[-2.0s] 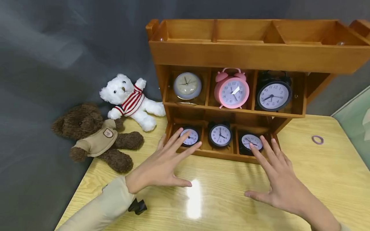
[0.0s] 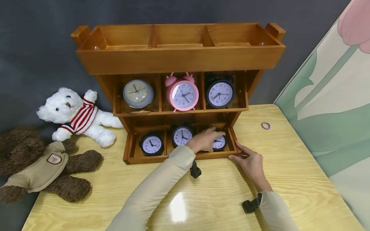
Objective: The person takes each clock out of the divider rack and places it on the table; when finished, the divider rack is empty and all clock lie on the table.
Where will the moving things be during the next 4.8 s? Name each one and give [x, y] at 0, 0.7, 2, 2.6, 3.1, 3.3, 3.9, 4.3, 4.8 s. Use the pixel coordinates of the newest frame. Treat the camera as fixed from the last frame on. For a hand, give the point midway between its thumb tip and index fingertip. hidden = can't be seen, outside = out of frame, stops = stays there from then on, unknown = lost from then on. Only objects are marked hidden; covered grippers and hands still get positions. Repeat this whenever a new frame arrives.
black twin-bell alarm clock: [217, 142] [224, 138] [230, 179] [230, 179] [228, 178] stops
left hand: [223, 142] [231, 141] [238, 181] [237, 181] [233, 173] [209, 152] [192, 138] stops

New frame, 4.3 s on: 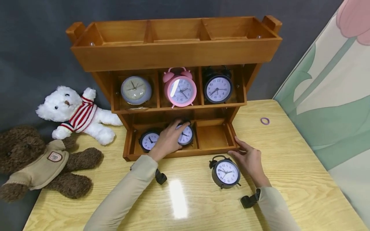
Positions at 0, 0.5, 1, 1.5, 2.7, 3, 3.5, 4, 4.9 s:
black twin-bell alarm clock: [183, 135] [183, 135] [185, 132] [190, 136] [194, 156] [196, 167] [196, 183] stops
left hand: [190, 135] [190, 134] [192, 132] [198, 137] [201, 156] [204, 167] [204, 183] stops

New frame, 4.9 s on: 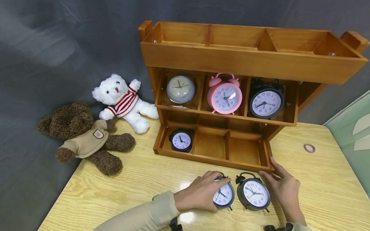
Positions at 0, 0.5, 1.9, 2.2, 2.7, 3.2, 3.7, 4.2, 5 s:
black twin-bell alarm clock: [182, 141] [182, 141] [183, 139] [183, 139] [184, 138] [187, 140] [189, 153] [185, 173] [187, 187]
left hand: [228, 196] [234, 194] [193, 140] [193, 140] [194, 138] [197, 141] [199, 154] [196, 174] [198, 188]

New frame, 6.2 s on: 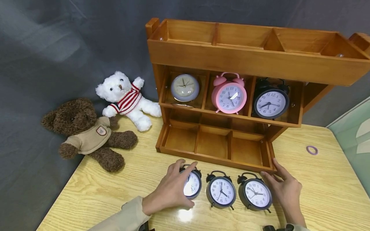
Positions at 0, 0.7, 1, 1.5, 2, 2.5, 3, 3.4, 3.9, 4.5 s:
lavender round clock with gold stand: [185, 88] [185, 88] [185, 88] [186, 88] [186, 88] [188, 88] [184, 90] [180, 102] [165, 132] [155, 167]
left hand: [199, 182] [196, 120] [193, 99] [192, 88] [194, 90] [195, 90] [192, 95] [188, 108] [173, 138] [163, 168]

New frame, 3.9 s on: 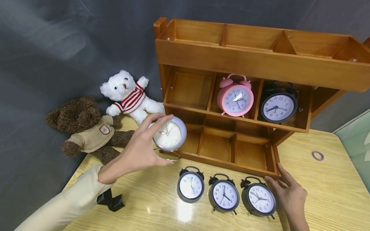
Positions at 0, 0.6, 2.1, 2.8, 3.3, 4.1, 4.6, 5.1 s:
lavender round clock with gold stand: [169, 133] [158, 168] [158, 171] stops
left hand: [178, 140] [166, 170] [165, 171] [172, 138] stops
right hand: [277, 171] [277, 171] [278, 171] [277, 171] [277, 171] [290, 152] [244, 106] [237, 101]

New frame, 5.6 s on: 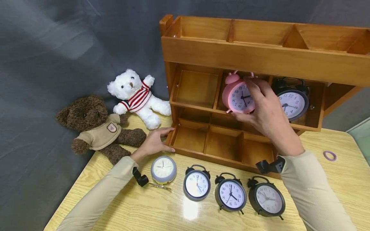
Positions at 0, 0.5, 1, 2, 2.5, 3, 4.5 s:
pink twin-bell alarm clock: [241, 97] [247, 104] [285, 150] [319, 211] [309, 212] [309, 213] [313, 214]
right hand: [243, 98] [248, 103] [288, 150] [321, 208] [312, 209] [309, 208] [312, 110]

